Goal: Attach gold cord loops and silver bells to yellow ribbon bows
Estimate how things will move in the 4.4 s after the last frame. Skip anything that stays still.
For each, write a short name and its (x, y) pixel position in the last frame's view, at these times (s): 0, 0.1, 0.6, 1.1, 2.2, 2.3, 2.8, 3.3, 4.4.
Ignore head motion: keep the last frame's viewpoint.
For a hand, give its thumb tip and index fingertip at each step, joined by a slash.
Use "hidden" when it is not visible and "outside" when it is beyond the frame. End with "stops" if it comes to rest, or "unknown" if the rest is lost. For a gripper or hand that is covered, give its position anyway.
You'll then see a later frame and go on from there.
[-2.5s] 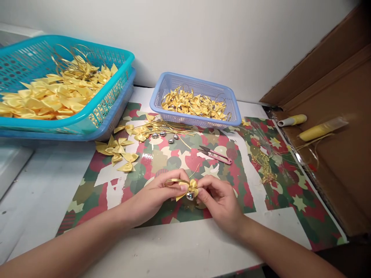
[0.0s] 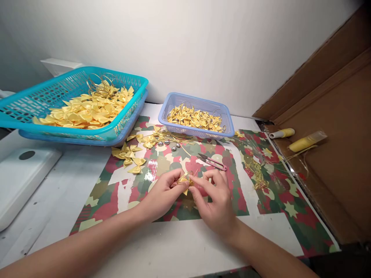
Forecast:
left hand: (192, 179)/(181, 188) (192, 181)/(180, 189) (187, 181)/(173, 188) (184, 174)/(177, 183) (185, 183)/(180, 190) (185, 184)/(180, 189) (186, 182)/(178, 191) (188, 186)/(179, 191) (184, 178)/(175, 187)
right hand: (196, 184)/(187, 177) (194, 181)/(186, 178) (191, 180)/(188, 183) (224, 179)/(216, 184) (204, 192)/(198, 202) (204, 199)/(198, 209) (268, 201)/(263, 216) (277, 180)/(269, 192) (267, 266)/(234, 260)

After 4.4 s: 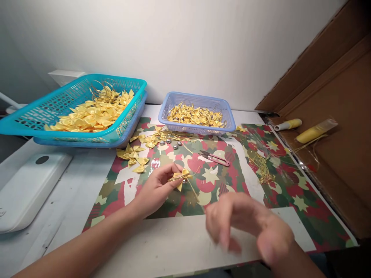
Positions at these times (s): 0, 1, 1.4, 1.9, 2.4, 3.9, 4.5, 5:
yellow ribbon bow with gold cord and silver bell: (183, 177) (191, 210) (191, 207) (192, 196) (189, 190) (187, 181) (190, 185) (189, 187)
left hand: (185, 175)/(177, 184) (177, 202)/(183, 215) (189, 205)/(196, 205) (190, 194)/(189, 201) (187, 187)/(182, 195) (187, 179)/(181, 188) (192, 185)/(186, 194) (191, 188)/(184, 196)
right hand: (265, 255)/(234, 252) (195, 217)/(191, 221) (198, 208)/(191, 214) (196, 193)/(198, 201) (199, 191)/(199, 195) (194, 188)/(195, 191) (192, 185)/(196, 190) (188, 192)/(195, 193)

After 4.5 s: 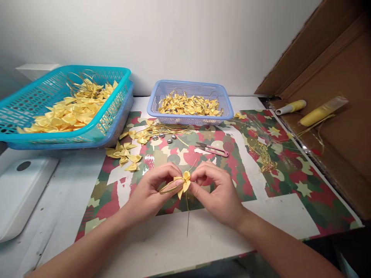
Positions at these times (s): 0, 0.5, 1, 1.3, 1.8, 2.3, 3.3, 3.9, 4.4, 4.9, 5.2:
yellow ribbon bow with gold cord and silver bell: (185, 181) (184, 183) (185, 183) (181, 179) (183, 180) (185, 180) (182, 179) (182, 178) (183, 178) (182, 178) (179, 176)
left hand: (186, 181)/(181, 191) (185, 184)/(179, 193) (184, 181)/(181, 191) (182, 180)/(177, 189) (185, 179)/(178, 189) (178, 181)/(177, 189) (183, 179)/(176, 191) (183, 178)/(178, 187) (182, 177)/(176, 189) (182, 176)/(176, 189) (179, 177)/(173, 188)
right hand: (187, 181)/(191, 186) (182, 190)/(190, 189) (186, 186)/(194, 190) (191, 174)/(194, 184) (185, 178)/(191, 185) (187, 183)/(194, 192) (191, 182)/(189, 183) (189, 182)/(189, 182) (194, 179)/(193, 188) (196, 179)/(192, 182) (193, 187)/(195, 187)

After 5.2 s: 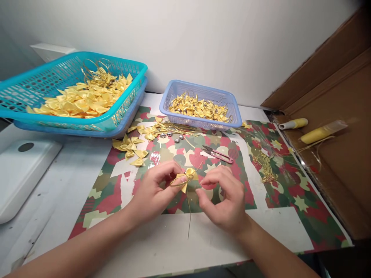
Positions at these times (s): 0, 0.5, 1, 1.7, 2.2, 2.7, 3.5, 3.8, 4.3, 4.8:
yellow ribbon bow with gold cord and silver bell: (187, 176) (178, 162) (177, 166) (176, 165) (179, 169) (185, 180) (189, 182) (189, 181) (189, 178) (191, 182)
left hand: (188, 177)/(180, 188) (179, 162)/(171, 175) (180, 164)/(170, 176) (178, 164)/(168, 174) (180, 168)/(171, 178) (186, 179)/(182, 176) (188, 184)/(184, 184) (187, 182)/(183, 182) (189, 180)/(186, 182) (190, 187)/(186, 186)
right hand: (200, 189)/(203, 189) (208, 196)/(194, 190) (239, 185)/(228, 185) (239, 157)/(236, 158) (271, 167)/(264, 174) (205, 188)/(200, 189) (202, 192)/(202, 200) stops

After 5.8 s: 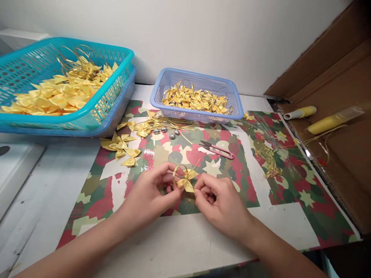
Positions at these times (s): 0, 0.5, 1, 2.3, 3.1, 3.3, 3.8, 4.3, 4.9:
left hand: (185, 187)/(182, 181) (186, 183)/(179, 181) (181, 186)/(180, 183) (186, 182)/(181, 181) (181, 180)/(179, 178) (180, 178)/(180, 180) (179, 176)/(178, 179) (178, 179)/(179, 179) (180, 176)/(179, 180)
right hand: (199, 194)/(204, 201) (195, 193)/(200, 199) (196, 192)/(202, 200) (189, 186)/(191, 194) stops

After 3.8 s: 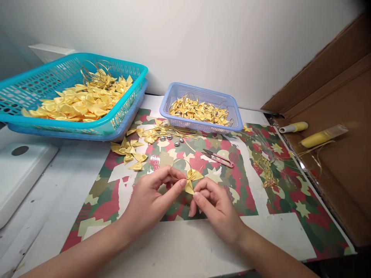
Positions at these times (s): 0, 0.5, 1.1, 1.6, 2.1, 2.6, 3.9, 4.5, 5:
yellow ribbon bow with gold cord and silver bell: (191, 180) (191, 180) (192, 181) (193, 181) (193, 182) (193, 183) (194, 186) (195, 187) (197, 188)
left hand: (185, 181)/(183, 184) (183, 184)/(184, 184) (186, 181)/(184, 185) (186, 183)/(186, 186) (187, 184)/(185, 186) (186, 183)/(186, 187) (187, 190)/(185, 191) (188, 189)/(189, 196) (188, 190)/(191, 196)

